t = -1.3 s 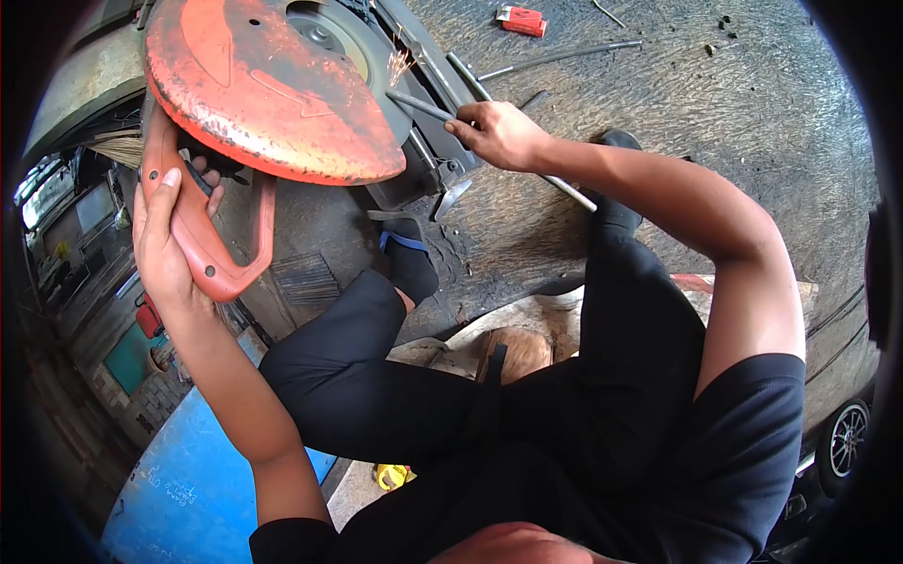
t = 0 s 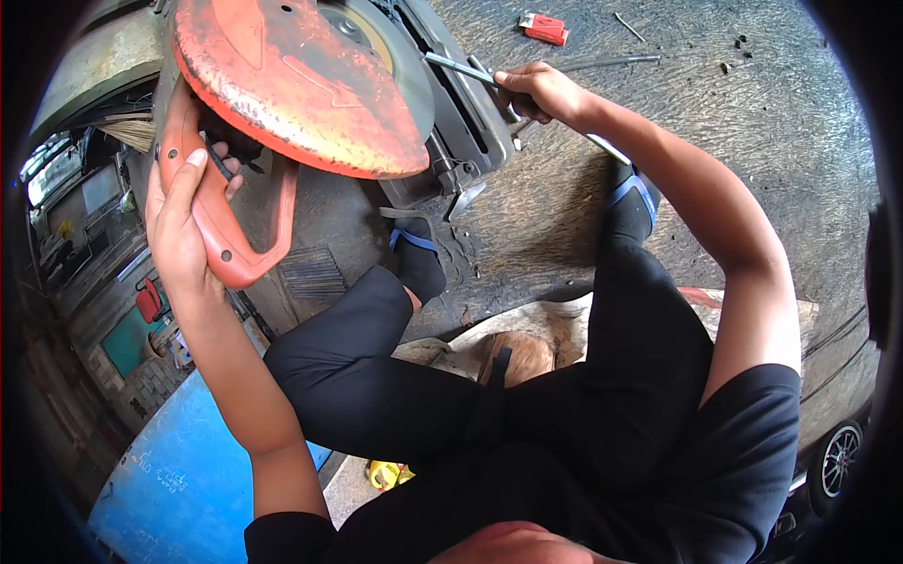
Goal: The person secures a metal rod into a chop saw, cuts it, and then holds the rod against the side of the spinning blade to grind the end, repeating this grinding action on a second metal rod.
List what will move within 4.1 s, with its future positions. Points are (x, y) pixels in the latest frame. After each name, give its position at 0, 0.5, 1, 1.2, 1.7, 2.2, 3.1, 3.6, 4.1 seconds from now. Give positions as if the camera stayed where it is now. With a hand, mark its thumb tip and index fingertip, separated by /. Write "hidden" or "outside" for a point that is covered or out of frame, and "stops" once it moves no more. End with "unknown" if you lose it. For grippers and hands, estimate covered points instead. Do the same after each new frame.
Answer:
metal rod: (531, 103) (530, 120) (525, 128) (524, 133) (523, 134) (522, 132) (522, 123) (530, 114) (547, 62)
right hand: (495, 75)/(508, 107) (492, 92)/(510, 124) (483, 102)/(507, 136) (479, 107)/(505, 140) (476, 111)/(504, 142) (475, 117)/(500, 138) (483, 128)/(509, 124) (491, 119)/(501, 107) (503, 67)/(519, 65)

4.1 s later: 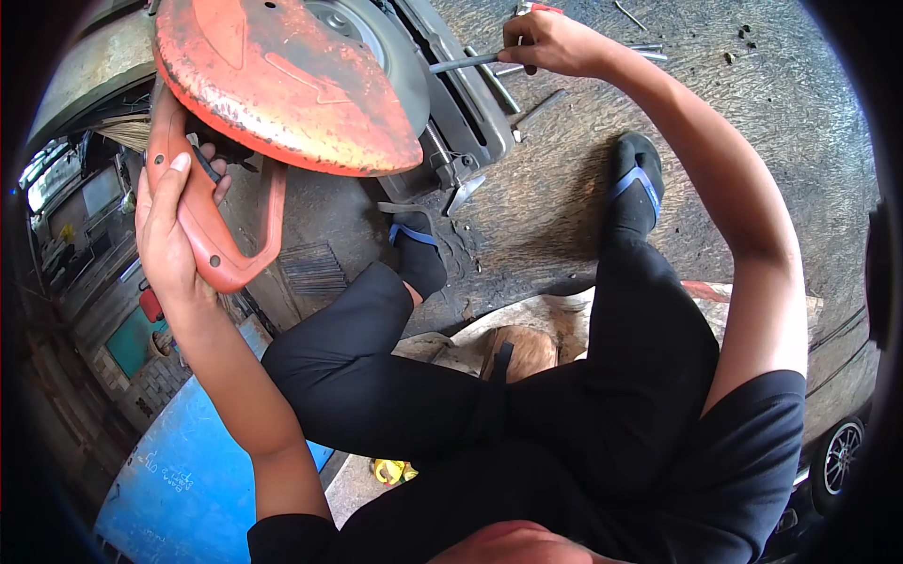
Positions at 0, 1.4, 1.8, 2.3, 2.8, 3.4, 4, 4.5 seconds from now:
metal rod: (545, 51) (491, 41) (519, 44) (517, 40) (513, 37) (514, 38) (541, 73) (539, 75)
right hand: (499, 57)/(516, 55) (471, 54)/(480, 41) (477, 69)/(493, 59) (482, 63)/(492, 53) (477, 62)/(489, 51) (479, 62)/(490, 53) (509, 56)/(524, 82) (503, 57)/(518, 87)

